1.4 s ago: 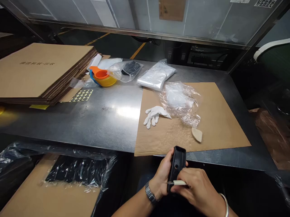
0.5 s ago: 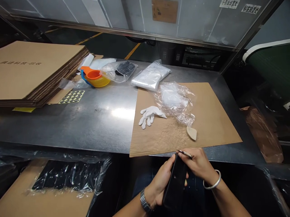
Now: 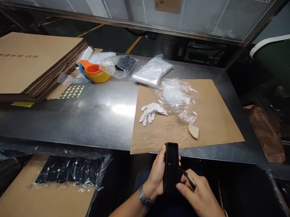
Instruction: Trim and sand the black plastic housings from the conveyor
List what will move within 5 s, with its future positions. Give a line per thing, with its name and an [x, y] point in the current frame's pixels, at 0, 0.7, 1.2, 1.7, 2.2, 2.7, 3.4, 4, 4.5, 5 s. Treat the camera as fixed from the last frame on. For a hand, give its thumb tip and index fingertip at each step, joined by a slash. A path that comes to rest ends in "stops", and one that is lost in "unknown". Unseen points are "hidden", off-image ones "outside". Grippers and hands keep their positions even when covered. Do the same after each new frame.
black plastic housing: [171, 167] [171, 170] [166, 163] [169, 134] [170, 127] [172, 127] [172, 127] [172, 127] [172, 127] [173, 130]
utility knife: [189, 180] [210, 131] [211, 135] [217, 137] stops
small clear plastic bag: hidden hidden hidden hidden [185, 112] [186, 117] [190, 138] [191, 144] [181, 151] [142, 125]
left hand: [166, 145]/[179, 157] [168, 147]/[181, 158] [163, 142]/[176, 148] [171, 122]/[170, 120] [165, 120]/[162, 112] [182, 113]/[185, 106] [179, 129]/[184, 131] [186, 146]/[186, 146] [173, 155]/[175, 151] [139, 134]/[144, 125]
right hand: [178, 183]/[183, 187] [205, 132]/[206, 132] [201, 135]/[198, 130] [190, 111]/[187, 110] [180, 105]/[182, 107] [185, 123]/[182, 129] [204, 135]/[192, 139] [194, 148]/[196, 155] [185, 156]/[186, 162] [177, 137]/[178, 140]

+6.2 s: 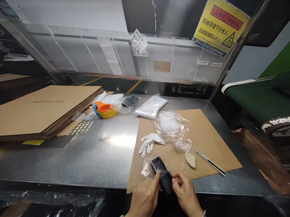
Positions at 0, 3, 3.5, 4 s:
right hand: [172, 179]/[170, 181] [280, 90]/[279, 87] [198, 174]/[191, 162] [190, 167]/[189, 156]

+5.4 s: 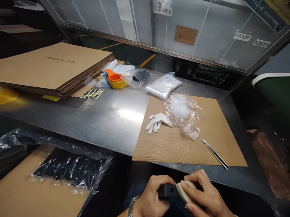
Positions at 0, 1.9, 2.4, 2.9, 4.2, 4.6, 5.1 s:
black plastic housing: [169, 193] [171, 181] [168, 177] [162, 169] [175, 185] [176, 184] [175, 190]
beige sanding block: [185, 191] [174, 191] [175, 198] [179, 190] [195, 146] stops
left hand: [171, 200]/[175, 197] [166, 157]/[178, 155] [164, 151]/[176, 149] [157, 150]/[168, 153] [184, 191]/[183, 184] [181, 193]/[182, 190] [178, 197]/[179, 195]
right hand: [187, 204]/[177, 184] [173, 197]/[166, 183] [176, 200]/[171, 187] [179, 193]/[176, 190] [183, 181]/[184, 183] [185, 190]/[184, 181] [186, 204]/[182, 184]

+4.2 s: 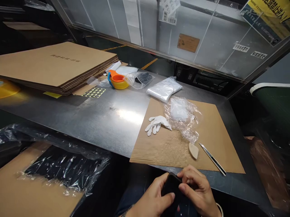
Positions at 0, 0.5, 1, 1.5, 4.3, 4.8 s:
black plastic housing: [172, 190] [173, 189] [172, 195] [164, 179] [138, 165] [137, 167]
left hand: [182, 196]/[181, 189] [179, 198]/[179, 195] [175, 203]/[176, 201] [160, 161]/[174, 170] [123, 169]/[143, 154] [122, 172]/[142, 156]
right hand: [181, 186]/[182, 188] [182, 195]/[182, 186] [183, 210]/[180, 189] [209, 155]/[210, 152] unknown

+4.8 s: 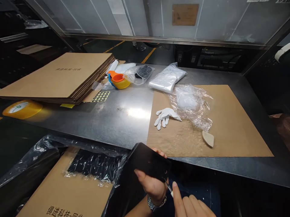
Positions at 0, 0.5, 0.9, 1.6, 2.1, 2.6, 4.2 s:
black plastic housing: [150, 163] [154, 158] [161, 158] [162, 160] [163, 160] [165, 160] hidden
utility knife: hidden [178, 183] [184, 181] [191, 186] [192, 186] [196, 186] [187, 210]
left hand: [135, 169]/[154, 151] [142, 158]/[158, 149] [151, 150]/[165, 147] [150, 155]/[166, 150] [153, 154]/[169, 150] [155, 153]/[170, 151] unknown

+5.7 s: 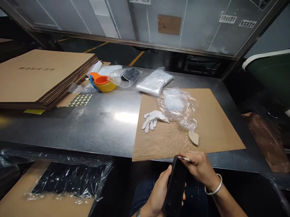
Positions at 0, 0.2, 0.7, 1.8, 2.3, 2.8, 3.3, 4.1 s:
black plastic housing: [175, 184] [175, 184] [166, 171] [172, 179] [178, 176] [171, 174] [172, 185] [173, 183]
utility knife: [187, 160] [191, 155] [182, 178] [199, 165] [196, 165] [195, 195] [183, 178] [181, 176]
left hand: [171, 165]/[183, 179] [170, 164]/[184, 178] [158, 159]/[170, 166] [168, 162]/[180, 173] [181, 175]/[187, 171] [162, 166]/[164, 153] [167, 174]/[161, 157] [169, 172]/[164, 157]
right hand: [181, 158]/[176, 160] [182, 153]/[183, 161] [171, 186]/[176, 190] [188, 155]/[187, 158] [186, 165]/[183, 168] [188, 198]/[183, 178] [185, 182]/[177, 171] [182, 179]/[177, 166]

